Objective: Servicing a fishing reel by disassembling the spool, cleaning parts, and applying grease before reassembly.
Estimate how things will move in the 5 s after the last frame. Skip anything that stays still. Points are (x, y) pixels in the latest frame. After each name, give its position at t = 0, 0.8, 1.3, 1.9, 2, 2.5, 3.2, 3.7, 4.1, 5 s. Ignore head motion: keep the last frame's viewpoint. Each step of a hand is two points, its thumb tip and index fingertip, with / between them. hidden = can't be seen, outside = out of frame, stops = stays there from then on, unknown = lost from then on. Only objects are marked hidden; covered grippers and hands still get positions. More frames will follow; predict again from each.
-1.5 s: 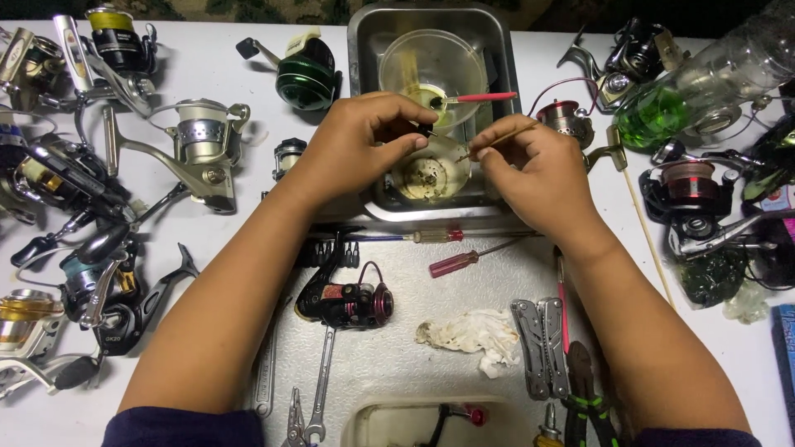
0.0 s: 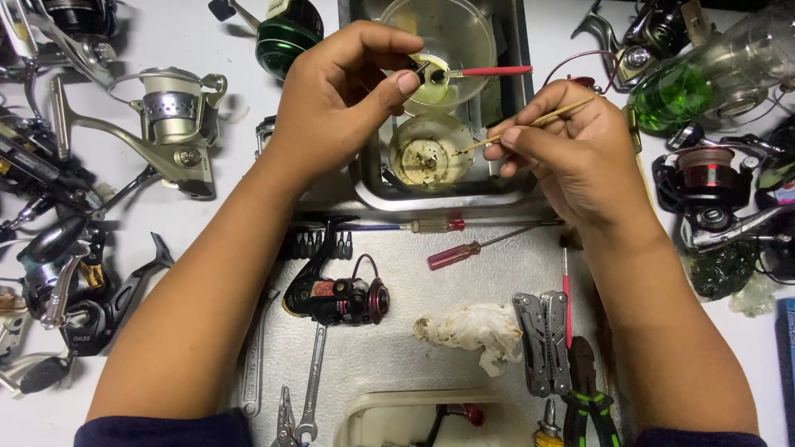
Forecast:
small black round reel part: (417, 75) (418, 76) (419, 105) (422, 129) stops
short wooden stick: (528, 125) (528, 128) (531, 122) (481, 148) (482, 142) (487, 141) (492, 137) (490, 145) (484, 146) (491, 144)
left hand: (414, 77)/(418, 51) (414, 78)/(418, 52) (426, 119)/(440, 82) (424, 144)/(445, 93) (420, 142)/(443, 89) (415, 140)/(437, 85) stops
right hand: (504, 135)/(527, 123) (510, 139)/(533, 125) (495, 135)/(517, 126) (499, 153)/(489, 143) (504, 149)/(493, 137) (516, 148)/(500, 133) (524, 140)/(506, 131) (518, 149)/(504, 139) (513, 151)/(497, 137) (517, 150)/(503, 139)

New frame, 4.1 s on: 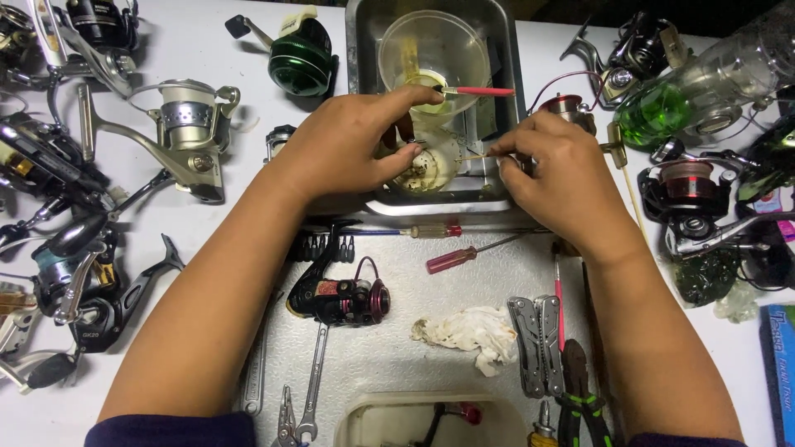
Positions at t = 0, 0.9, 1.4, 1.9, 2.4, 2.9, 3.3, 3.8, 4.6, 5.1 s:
small black round reel part: (416, 142) (418, 140) (417, 141) (422, 142) (422, 142) (423, 144) (422, 143) (418, 147) (413, 90) (433, 127)
short wooden stick: (481, 156) (488, 155) (488, 154) (486, 150) (483, 152) (481, 170) (475, 161) (472, 155) (482, 125) (484, 134)
left hand: (415, 151)/(437, 101) (416, 150)/(437, 101) (416, 150)/(437, 101) (419, 153)/(440, 105) (422, 153)/(445, 106) (424, 153)/(446, 104) (421, 153)/(445, 105) (418, 155)/(443, 106) (407, 99)/(417, 76) (425, 139)/(438, 108)
right hand: (508, 162)/(493, 149) (512, 161)/(499, 150) (514, 157)/(500, 145) (510, 154)/(498, 142) (509, 157)/(500, 148) (501, 177)/(496, 163) (500, 168)/(489, 155) (497, 159)/(490, 146) (518, 128)/(509, 121) (520, 144)/(513, 135)

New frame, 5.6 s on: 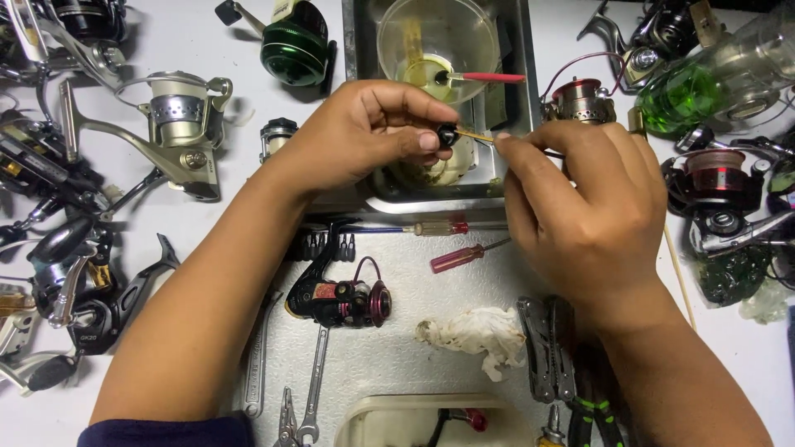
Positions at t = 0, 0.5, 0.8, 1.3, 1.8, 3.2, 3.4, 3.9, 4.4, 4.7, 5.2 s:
small black round reel part: (447, 135) (454, 140) (457, 145) (460, 149) (462, 150) (457, 144) stops
left hand: (436, 146)/(453, 118) (452, 163)/(465, 127) (452, 164)/(471, 131) (451, 157)/(479, 130) (451, 157)/(482, 130) (452, 158)/(458, 134) (452, 159)/(459, 135) (451, 151)/(463, 130) (446, 143)/(464, 125) stops
right hand: (520, 141)/(506, 134) (522, 145)/(506, 138) (525, 142)/(505, 139) (523, 143)/(503, 139) (527, 138)/(507, 139) (525, 138)/(514, 140) (527, 139)/(514, 138) (534, 144)/(520, 139) (537, 144)/(520, 140) (542, 143)/(525, 138) (544, 140)/(523, 136)

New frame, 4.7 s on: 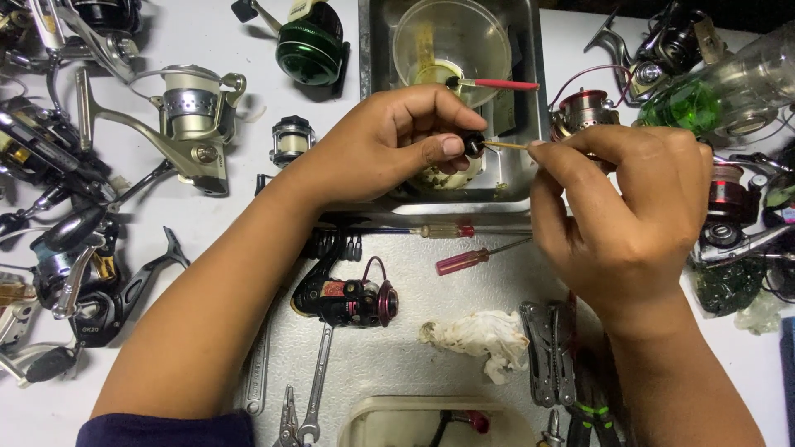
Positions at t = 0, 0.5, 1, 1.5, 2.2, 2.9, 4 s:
small black round reel part: (473, 145) (473, 146) (462, 115) (449, 121) (444, 116) (457, 121) (459, 131)
short wooden stick: (509, 145) (511, 142) (506, 134) (489, 140) (494, 132) (495, 129) (488, 139)
left hand: (462, 146)/(479, 129) (463, 149)/(479, 131) (456, 120)/(474, 110) (452, 122)/(461, 112) (441, 124)/(454, 101) (449, 122)/(469, 104) (458, 145)/(468, 114)
right hand: (557, 149)/(541, 144) (559, 146)/(539, 141) (547, 141)/(533, 136) (526, 146)/(511, 137) (535, 142)/(521, 130) (538, 139)/(524, 126) (518, 143)/(511, 137)

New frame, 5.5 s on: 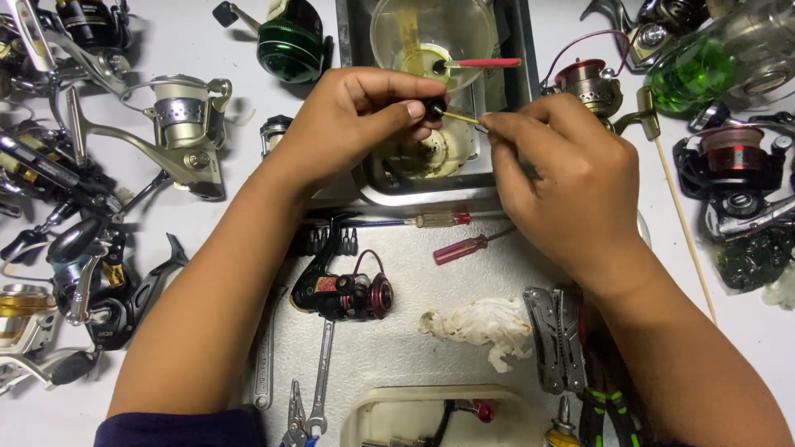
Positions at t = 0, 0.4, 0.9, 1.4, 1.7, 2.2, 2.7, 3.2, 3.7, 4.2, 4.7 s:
small black round reel part: (434, 108) (440, 112) (437, 115) (438, 115) (437, 113) (420, 107) (423, 107) (426, 107) (429, 106) (439, 120) (446, 126)
short wooden stick: (466, 119) (463, 119) (453, 126) (459, 126) (454, 129) (467, 128) (484, 144) (508, 126) (484, 114) (468, 125) (465, 135)
left hand: (423, 113)/(441, 91) (430, 121)/(445, 95) (432, 120)/(445, 100) (431, 119)/(444, 97) (432, 118)/(445, 101) (423, 115)/(434, 97) (413, 102)/(426, 93) (416, 117)/(425, 111) (417, 107)/(436, 89) (426, 118)/(440, 107) (439, 125)/(445, 114)
right hand: (501, 132)/(487, 115) (493, 130)/(479, 121) (484, 134)/(473, 127) (491, 137)/(478, 129) (479, 139)/(467, 134) (505, 135)/(487, 124) (511, 150)/(500, 132) (535, 123)/(530, 123) (526, 117)/(510, 108) (504, 129)/(491, 123) (494, 136)/(479, 135)

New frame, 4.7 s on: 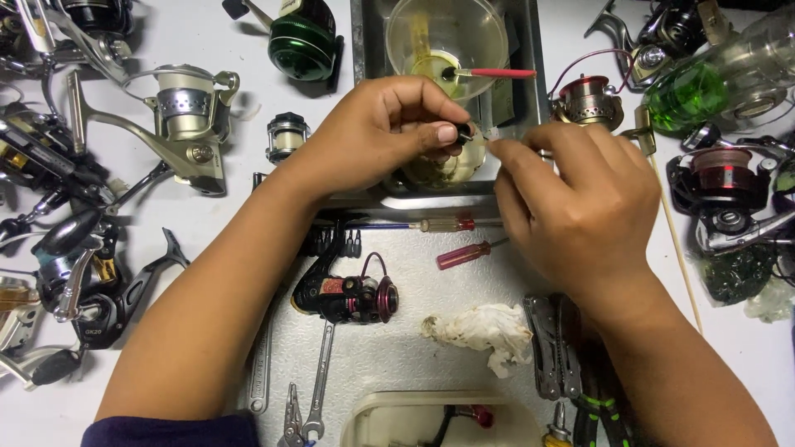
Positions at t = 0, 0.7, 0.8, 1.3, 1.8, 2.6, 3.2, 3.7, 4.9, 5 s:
small black round reel part: (462, 133) (461, 132) (462, 133) (460, 113) (457, 106) (463, 113) (460, 120) (458, 122) (454, 125) (454, 128)
short wooden stick: (482, 143) (475, 141) (477, 146) (489, 125) (493, 120) (497, 112) (493, 132) (488, 128) (497, 131) (501, 133)
left hand: (455, 131)/(461, 121) (458, 136)/(460, 124) (457, 136)/(465, 120) (450, 124)/(466, 98) (448, 103)/(468, 60) (459, 128)/(460, 96) (459, 148)/(461, 93) (461, 150)/(464, 103) (450, 144)/(463, 112) (448, 145)/(460, 108)
right hand: (510, 145)/(497, 144) (509, 145)/(494, 143) (512, 149)/(499, 144) (526, 138)/(511, 118) (511, 133)/(503, 120) (526, 128)/(514, 119) (523, 138)/(509, 131) (521, 138)/(506, 129) (530, 142)/(510, 129) (535, 140)/(515, 128)

